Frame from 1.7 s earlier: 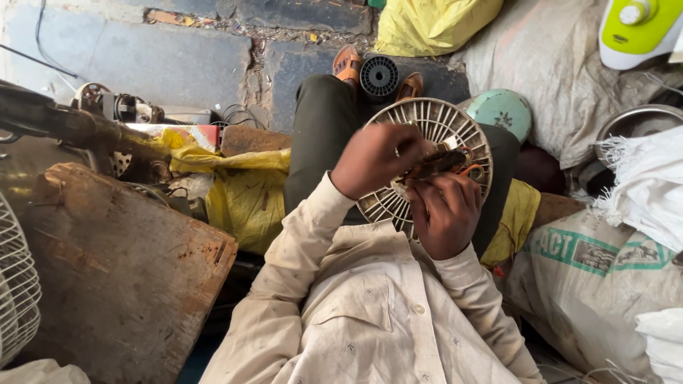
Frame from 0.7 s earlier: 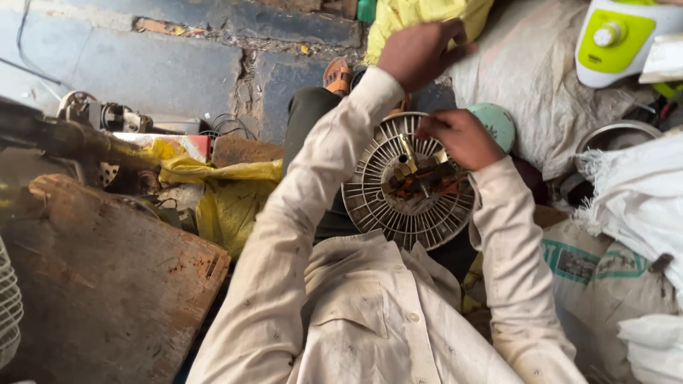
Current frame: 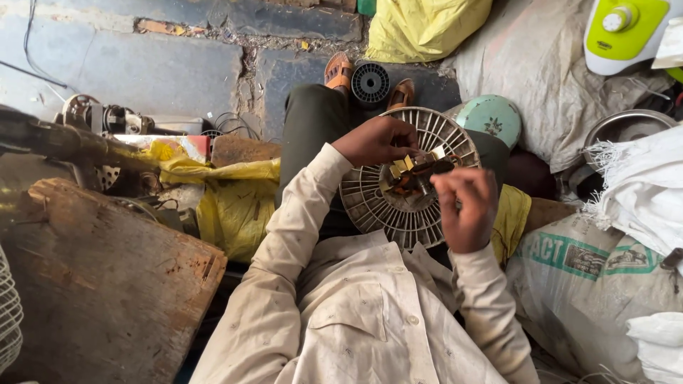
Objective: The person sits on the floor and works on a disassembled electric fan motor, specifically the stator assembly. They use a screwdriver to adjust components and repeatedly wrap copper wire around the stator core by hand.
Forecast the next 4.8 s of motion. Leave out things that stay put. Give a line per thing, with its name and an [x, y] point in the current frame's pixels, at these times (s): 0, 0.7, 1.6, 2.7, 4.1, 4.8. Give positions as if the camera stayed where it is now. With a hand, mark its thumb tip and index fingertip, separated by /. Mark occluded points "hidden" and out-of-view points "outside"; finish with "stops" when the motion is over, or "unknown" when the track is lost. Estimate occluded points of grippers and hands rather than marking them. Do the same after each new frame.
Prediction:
fan motor stator on round grille: [418, 174] [430, 166] [419, 169] [420, 171] [417, 175] [415, 176]
left hand: [410, 156]/[413, 148] [422, 182]/[407, 176] [387, 97]/[384, 102] [425, 131]/[423, 127] [401, 99]/[395, 98] [505, 57]/[504, 44]
right hand: [435, 180]/[435, 180] [399, 195]/[407, 189] [403, 194]/[405, 184] [448, 105]/[440, 117] [403, 198]/[412, 185] [440, 128]/[439, 123]

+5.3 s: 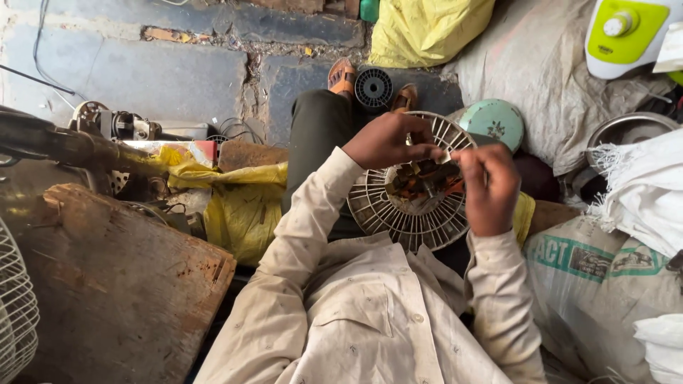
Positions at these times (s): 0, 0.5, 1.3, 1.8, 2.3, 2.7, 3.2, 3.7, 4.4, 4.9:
fan motor stator on round grille: [420, 177] [424, 174] [428, 182] [415, 175] [437, 172] stops
left hand: [434, 156]/[427, 146] [418, 148]/[411, 150] [454, 168]/[446, 168] [327, 99]/[332, 113] [362, 97]/[368, 108] [377, 67]/[382, 79] [372, 83]/[382, 95] [388, 39]/[380, 58] [471, 9]/[458, 17] [454, 0]/[442, 15]
right hand: [463, 155]/[457, 157] [410, 193]/[412, 186] [404, 202]/[408, 191] [413, 189]/[419, 179] [428, 198]/[431, 188] [445, 195]/[448, 186] [445, 198]/[447, 192] [441, 201]/[443, 181] [463, 120]/[460, 118] [474, 118]/[464, 130]

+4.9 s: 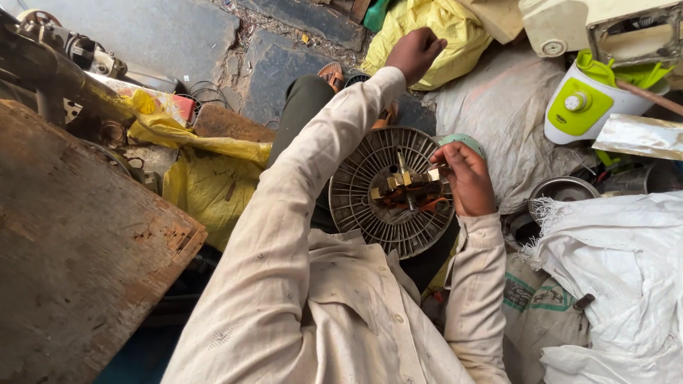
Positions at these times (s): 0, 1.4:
left hand: [454, 36]/[440, 45] [438, 50]/[428, 66]
right hand: [450, 147]/[438, 155] [439, 190]/[442, 188]

